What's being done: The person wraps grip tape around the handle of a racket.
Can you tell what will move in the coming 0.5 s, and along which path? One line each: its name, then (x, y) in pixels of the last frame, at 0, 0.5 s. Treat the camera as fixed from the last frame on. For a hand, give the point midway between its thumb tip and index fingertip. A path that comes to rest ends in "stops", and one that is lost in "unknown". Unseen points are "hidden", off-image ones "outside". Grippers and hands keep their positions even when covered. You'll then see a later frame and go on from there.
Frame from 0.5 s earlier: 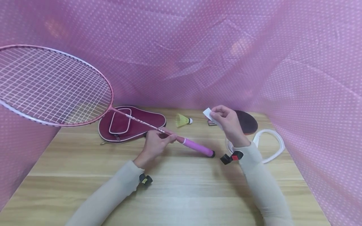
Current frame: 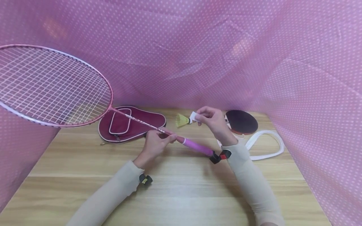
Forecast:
right hand: (192, 117) (175, 135)

